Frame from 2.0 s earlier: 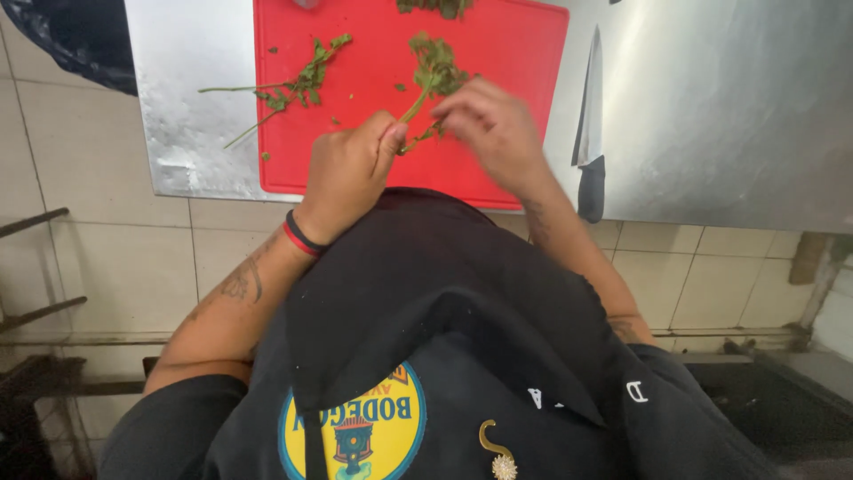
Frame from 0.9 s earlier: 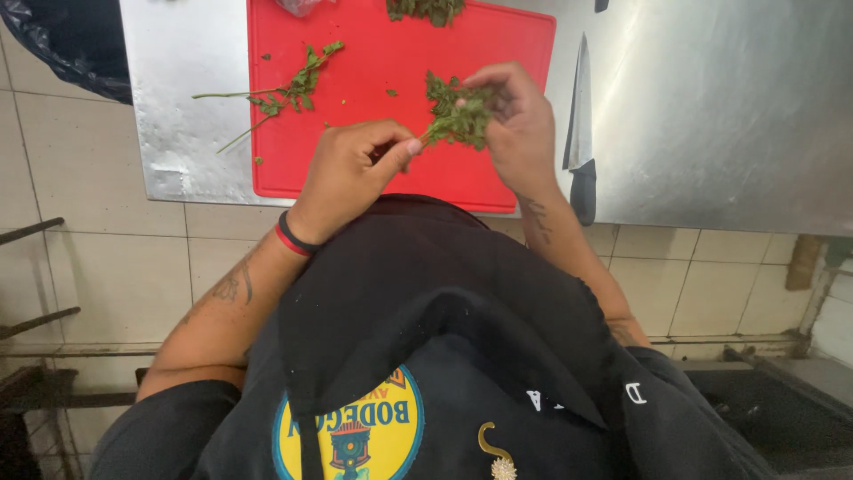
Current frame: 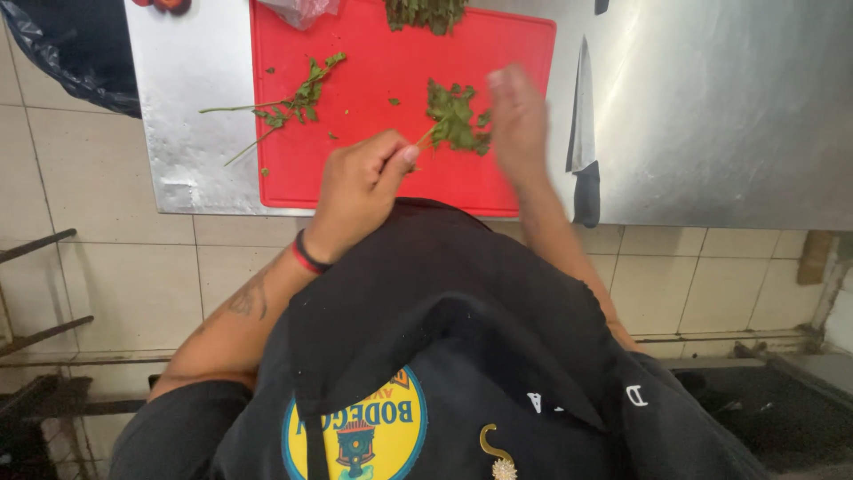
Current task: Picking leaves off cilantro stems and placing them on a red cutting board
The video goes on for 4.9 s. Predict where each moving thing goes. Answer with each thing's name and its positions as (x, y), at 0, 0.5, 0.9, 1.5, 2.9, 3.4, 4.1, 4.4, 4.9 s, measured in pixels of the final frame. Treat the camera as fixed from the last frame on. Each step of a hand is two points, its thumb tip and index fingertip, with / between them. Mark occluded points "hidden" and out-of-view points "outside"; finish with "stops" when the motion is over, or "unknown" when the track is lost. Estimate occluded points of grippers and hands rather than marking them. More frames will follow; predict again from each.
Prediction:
leafy cilantro sprig: (443, 123) (430, 103) (448, 115) (432, 100) hidden hidden hidden hidden hidden
forked cilantro sprig: (287, 100) (287, 100) (287, 100) (287, 100) (287, 100) (315, 96) (268, 78) (247, 36) (425, 69)
long-stemmed cilantro sprig: (267, 133) (267, 133) hidden hidden hidden hidden (302, 85) (332, 56) (332, 56)
left hand: (414, 148)/(413, 166) (398, 129)/(408, 144) (420, 148)/(422, 157) (398, 129)/(397, 142) (208, 83)/(212, 84) (282, 122)/(278, 123) (214, 114)/(222, 119) (217, 98)/(228, 107) (381, 130)/(377, 132)
right hand: (495, 77)/(494, 101) (480, 115)/(489, 106) (424, 132)/(426, 146) (475, 127)/(467, 101) (484, 127)/(480, 127) (477, 140)/(471, 140) (317, 85)/(303, 80) (351, 91)/(352, 44) (469, 56)/(478, 50)

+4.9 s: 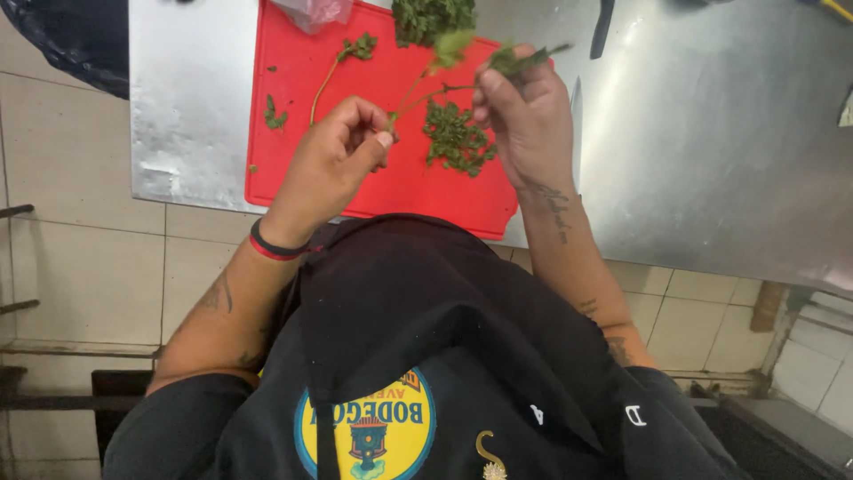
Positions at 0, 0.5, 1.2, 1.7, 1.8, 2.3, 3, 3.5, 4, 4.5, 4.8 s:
forked cilantro sprig: (437, 83) (349, 102) (400, 119) (424, 147) (397, 144) (328, 150) (426, 151) (353, 134) hidden hidden hidden
left hand: (387, 136)/(383, 138) (312, 116)/(310, 120) (345, 108)/(340, 120) (389, 141)/(385, 145) (384, 152)/(376, 104) (305, 143)/(296, 169) (401, 130)/(401, 155) (331, 113)/(320, 138) (175, 50)/(188, 43) (286, 125)/(288, 122) (330, 122)/(330, 110)
right hand: (482, 76)/(491, 71) (377, 97)/(379, 108) (481, 110)/(478, 116) (459, 144)/(456, 155) (433, 147)/(437, 165) (342, 149)/(336, 160) (480, 142)/(476, 141) (369, 133)/(373, 132) (456, 135)/(459, 127) (488, 177)/(485, 172) (486, 196)/(482, 190)

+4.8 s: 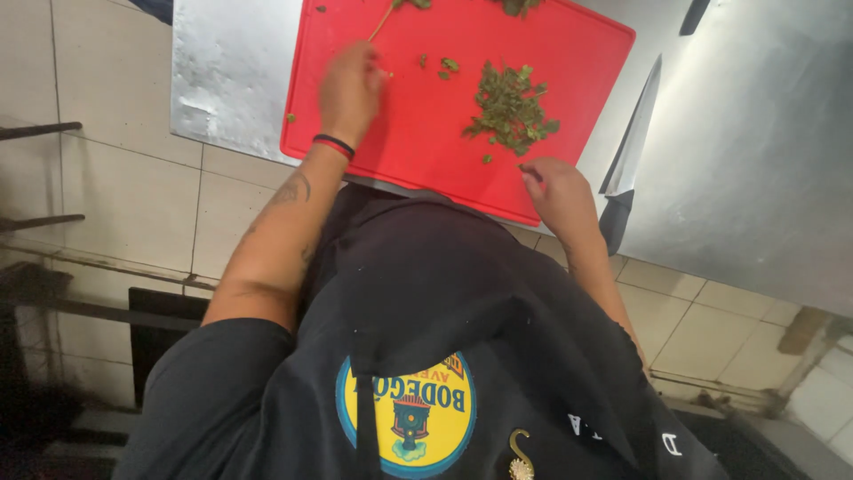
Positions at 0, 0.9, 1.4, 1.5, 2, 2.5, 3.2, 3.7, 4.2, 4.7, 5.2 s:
long-stemmed cilantro sprig: (389, 13) (410, 7) (408, 14) (414, 25) (400, 31) (421, 45) (439, 80) (331, 75) hidden hidden hidden
left hand: (374, 75)/(375, 62) (384, 39)/(376, 39) (399, 50)/(384, 40) (395, 43)/(390, 49) (394, 89)/(388, 84) (402, 79)/(402, 83) (413, 109)/(411, 110) (329, 66)/(327, 73) outside (363, 61)/(345, 54) outside
right hand: (526, 177)/(523, 170) (456, 149)/(448, 143) (436, 140)/(433, 137) (445, 143)/(442, 139) (396, 70)/(407, 65) (451, 73)/(446, 71) (481, 85)/(470, 79) (360, 74)/(375, 76) (518, 128)/(522, 101) (536, 159)/(538, 146) (545, 131)/(553, 109)

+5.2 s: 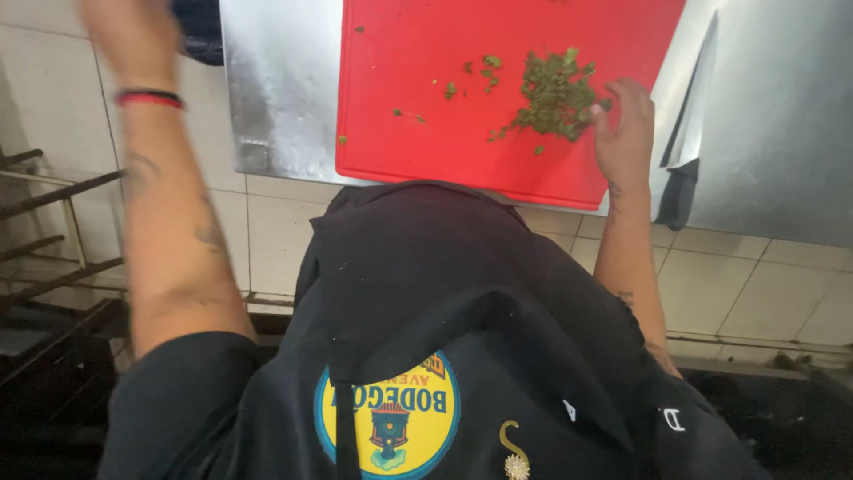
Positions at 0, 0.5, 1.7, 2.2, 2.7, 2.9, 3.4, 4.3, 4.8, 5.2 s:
pile of picked cilantro leaves: (557, 95) (557, 95) (557, 95) (557, 95) (557, 95) (557, 95) (507, 104) (519, 104) (508, 119) (508, 119)
left hand: (184, 9)/(191, 1) (449, 86)/(443, 66) unknown
right hand: (598, 109)/(605, 84) (586, 119)/(597, 98) (597, 144)/(601, 132) (605, 144)/(608, 131) (644, 140)/(649, 119) (599, 155)/(644, 99) (516, 135)/(527, 80) (584, 111)/(581, 86) outside outside

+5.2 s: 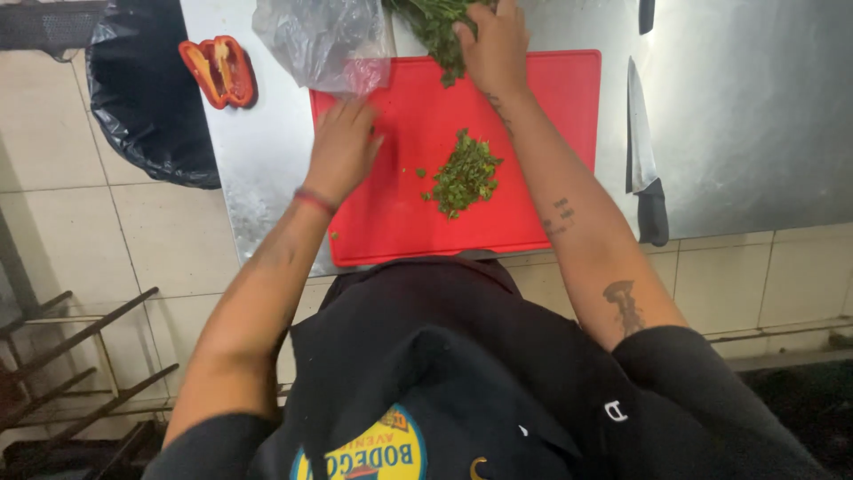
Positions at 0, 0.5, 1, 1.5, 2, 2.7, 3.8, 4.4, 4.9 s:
handful of cilantro sprigs: (443, 27) (477, 22) (527, 0) outside (433, 43) (306, 83) (405, 109) (372, 124) (405, 113)
left hand: (378, 137)/(377, 118) (403, 29)/(401, 25) (400, 44)/(401, 13) (358, 83)/(375, 86) (420, 139)/(454, 131) (371, 145)/(375, 146) (464, 170)/(455, 171) (403, 201)/(392, 208) (414, 203)/(404, 211)
right hand: (458, 26)/(471, 22) (505, 37)/(515, 47) (621, 10)/(598, 10) (471, 45)/outside (447, 107)/(465, 117) (383, 134)/(373, 122) (517, 170)/(510, 146) (423, 178)/(426, 170) (512, 129)/(505, 127)

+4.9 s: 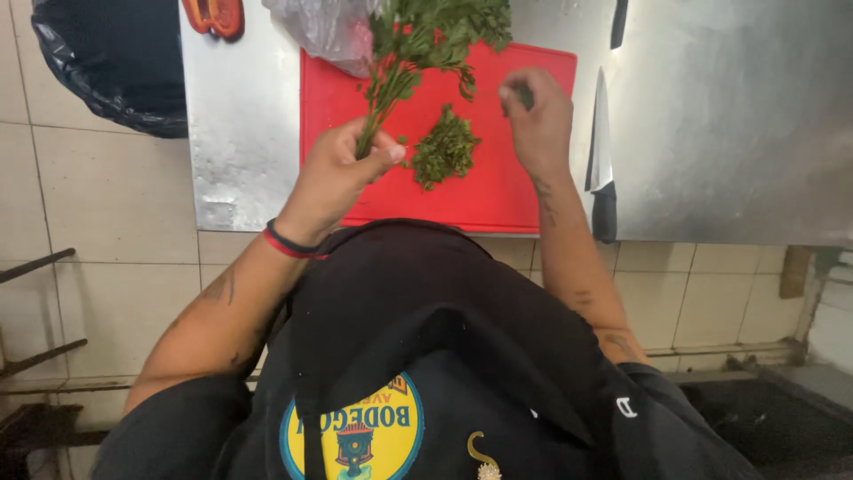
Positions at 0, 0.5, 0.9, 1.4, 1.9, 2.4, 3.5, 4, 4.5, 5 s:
handful of cilantro sprigs: (407, 56) (460, 66) (393, 52) (375, 50) (464, 55) (456, 57) (484, 68) (437, 67) (428, 65) (484, 86)
left hand: (402, 150)/(391, 157) (446, 133)/(472, 160) (398, 127)/(396, 127) (366, 114)/(387, 154) (447, 116)/(462, 159) (443, 128)/(450, 166) (457, 118)/(467, 151) (429, 123)/(423, 123) (401, 131)/(397, 130) (458, 136)/(451, 140)
right hand: (497, 103)/(492, 99) (463, 116)/(455, 114) (428, 99)/(418, 104) (406, 99)/(407, 69) (481, 114)/(477, 84) (466, 117)/(468, 125) (525, 98)/(531, 103) (489, 117)/(512, 98) (433, 119)/(435, 107) (540, 110)/(536, 115)

